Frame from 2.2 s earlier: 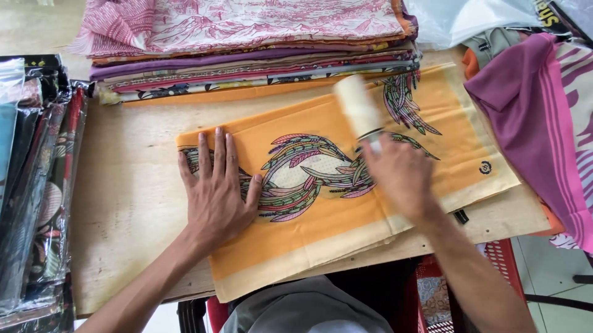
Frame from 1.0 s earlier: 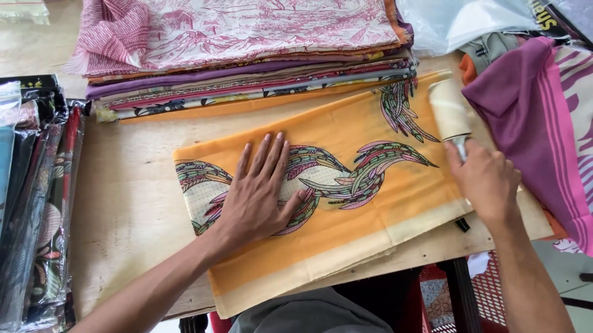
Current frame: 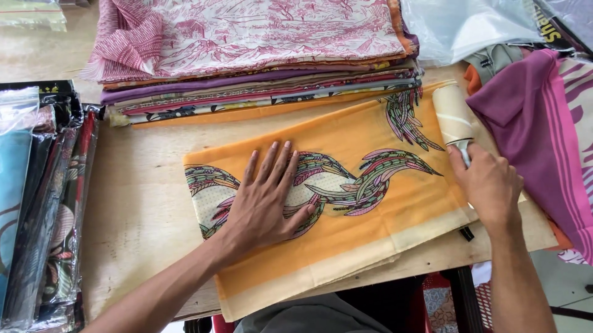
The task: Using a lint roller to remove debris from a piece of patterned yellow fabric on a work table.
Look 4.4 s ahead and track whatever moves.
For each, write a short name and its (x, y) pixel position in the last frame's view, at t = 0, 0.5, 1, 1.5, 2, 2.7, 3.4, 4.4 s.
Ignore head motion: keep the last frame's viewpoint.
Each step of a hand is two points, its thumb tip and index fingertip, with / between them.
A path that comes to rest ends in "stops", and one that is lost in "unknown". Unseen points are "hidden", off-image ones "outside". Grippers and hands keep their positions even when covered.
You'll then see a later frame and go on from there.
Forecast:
lint roller with white handle: (455, 126) (351, 189) (443, 135) (382, 171) (412, 153) (456, 129) (425, 123) (434, 123)
left hand: (316, 207)/(298, 150) (317, 207)/(303, 152) (317, 207)/(302, 153) (316, 208)/(298, 152) (316, 207)/(299, 152) (315, 208)/(299, 153) (306, 195)/(287, 142) (317, 218)/(305, 157)
right hand: (451, 149)/(469, 163) (365, 219)/(378, 209) (438, 160)/(456, 174) (388, 200)/(407, 201) (411, 183)/(432, 192) (450, 151)/(468, 167) (423, 150)/(446, 165) (434, 146)/(453, 159)

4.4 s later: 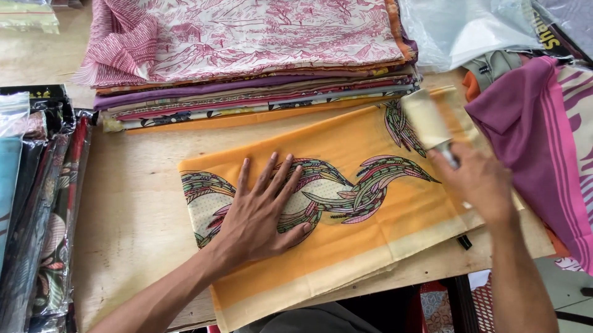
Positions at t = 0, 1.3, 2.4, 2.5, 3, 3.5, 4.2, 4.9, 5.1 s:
lint roller with white handle: (431, 130) (414, 140) (382, 181) (419, 161) (404, 191) (487, 158) (476, 198) (392, 242) (445, 211)
left hand: (313, 226)/(301, 165) (295, 198)/(273, 146) (345, 234)/(336, 169) (345, 235)/(337, 170) (344, 238)/(335, 176) (343, 243)/(342, 185) (348, 268)/(349, 199) (352, 274)/(343, 189) (350, 274)/(342, 190)
right hand: (431, 154)/(450, 166) (412, 171)/(433, 181) (390, 212)/(410, 218) (418, 190)/(438, 204) (404, 221)/(429, 229) (479, 182)/(499, 198) (473, 224)/(488, 243) (402, 275)/(416, 271) (443, 243)/(465, 256)

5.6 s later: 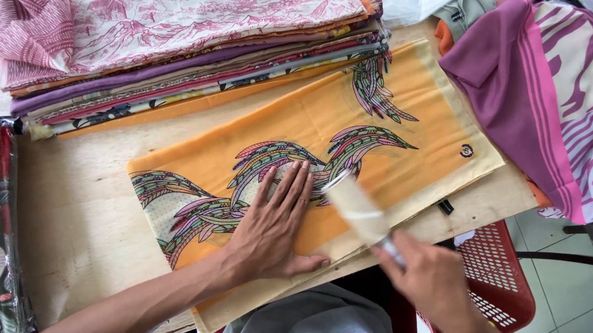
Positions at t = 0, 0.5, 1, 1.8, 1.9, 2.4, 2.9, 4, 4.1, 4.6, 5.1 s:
lint roller with white handle: (366, 220) (488, 153) (384, 205) (307, 183) (251, 204) (189, 223) (210, 307) (219, 308) (224, 322) (219, 214) (254, 300)
left hand: (334, 263)/(313, 174) (332, 263)/(313, 175) (332, 264)/(314, 174) (234, 160)/(224, 121) (207, 145)/(194, 121) (181, 136)/(164, 133) (184, 136)/(160, 137) (171, 124)/(162, 127) (170, 124)/(161, 127) (197, 145)/(170, 125) (175, 147)/(160, 131)
right hand: (377, 252)/(400, 251) (483, 182)/(498, 197) (393, 239)/(413, 235) (327, 214)/(339, 204) (279, 226)/(291, 214) (226, 227)/(229, 212) (248, 284)/(251, 280) (257, 282)/(257, 280) (254, 306)/(262, 291) (249, 221)/(257, 204) (277, 308)/(294, 295)

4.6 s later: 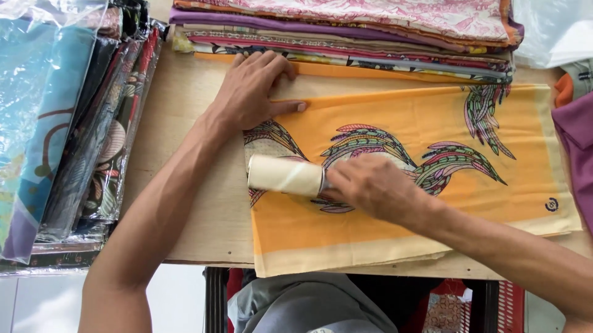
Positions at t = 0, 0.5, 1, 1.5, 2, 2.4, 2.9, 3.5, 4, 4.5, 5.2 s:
lint roller with white handle: (299, 178) (312, 265) (363, 243) (554, 205) (393, 246) (551, 199) (382, 199) (511, 141) (501, 124) (388, 139) (452, 120)
left hand: (305, 108)/(290, 81) (289, 102)/(284, 83) (346, 246)/(340, 178) (345, 247)/(341, 180) (363, 245)/(368, 185) (361, 247)/(366, 186) (337, 176)/(311, 114) (335, 178)/(311, 115) (329, 171)/(308, 109) (312, 156)/(278, 102) (312, 163)/(292, 106)
right hand: (324, 193)/(338, 181) (332, 281)/(353, 275) (370, 278)/(384, 275) (539, 231)/(558, 250) (404, 277)/(419, 276) (538, 225)/(555, 246) (391, 233)/(409, 234) (498, 169)/(523, 189) (494, 151)/(516, 169) (385, 175)/(403, 182) (443, 146)/(456, 168)

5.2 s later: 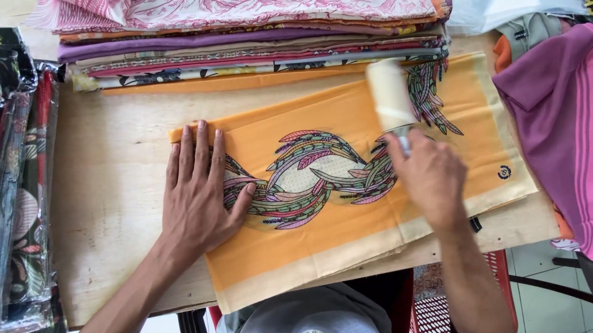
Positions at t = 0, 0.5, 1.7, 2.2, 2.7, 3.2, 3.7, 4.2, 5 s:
lint roller with white handle: (394, 107) (488, 91) (445, 121) (398, 159) (481, 131) (367, 209) (500, 160) (395, 223) (348, 256)
left hand: (253, 185)/(219, 129) (253, 187)/(219, 131) (283, 208)/(250, 143) (316, 230)/(296, 157) (313, 230)/(292, 160) (318, 241)/(305, 166) (315, 241)/(309, 176) (330, 268)/(322, 184) (329, 273)/(320, 183)
right hand: (389, 136)/(407, 154) (478, 116)/(493, 128) (440, 153)/(458, 171) (398, 192)/(423, 199) (473, 163)/(490, 180) (373, 242)/(395, 242) (489, 187)/(503, 207) (400, 259)/(420, 261) (362, 285)/(378, 279)

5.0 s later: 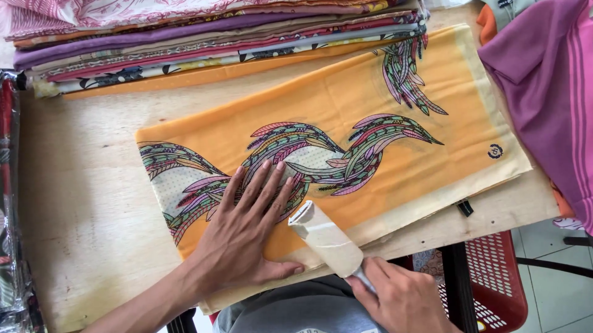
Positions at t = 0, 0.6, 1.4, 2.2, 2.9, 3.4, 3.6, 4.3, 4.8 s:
lint roller with white handle: (335, 250) (534, 149) (488, 162) (400, 149) (305, 193) (485, 58) (503, 45) (477, 3) (477, 3)
left hand: (308, 270)/(294, 177) (308, 271)/(292, 177) (309, 270)/(289, 173) (279, 198)/(239, 132) (259, 185)/(217, 125) (260, 185)/(216, 123) (257, 189)/(215, 127) (199, 244)/(182, 187) (207, 279)/(220, 252)
right hand: (350, 279)/(368, 272) (516, 176)/(532, 198) (480, 193)/(498, 212) (400, 184)/(426, 188) (329, 221)/(347, 219) (477, 86)/(500, 100) (493, 73)/(507, 88) (352, 106)/(371, 88) (260, 271)/(254, 265)

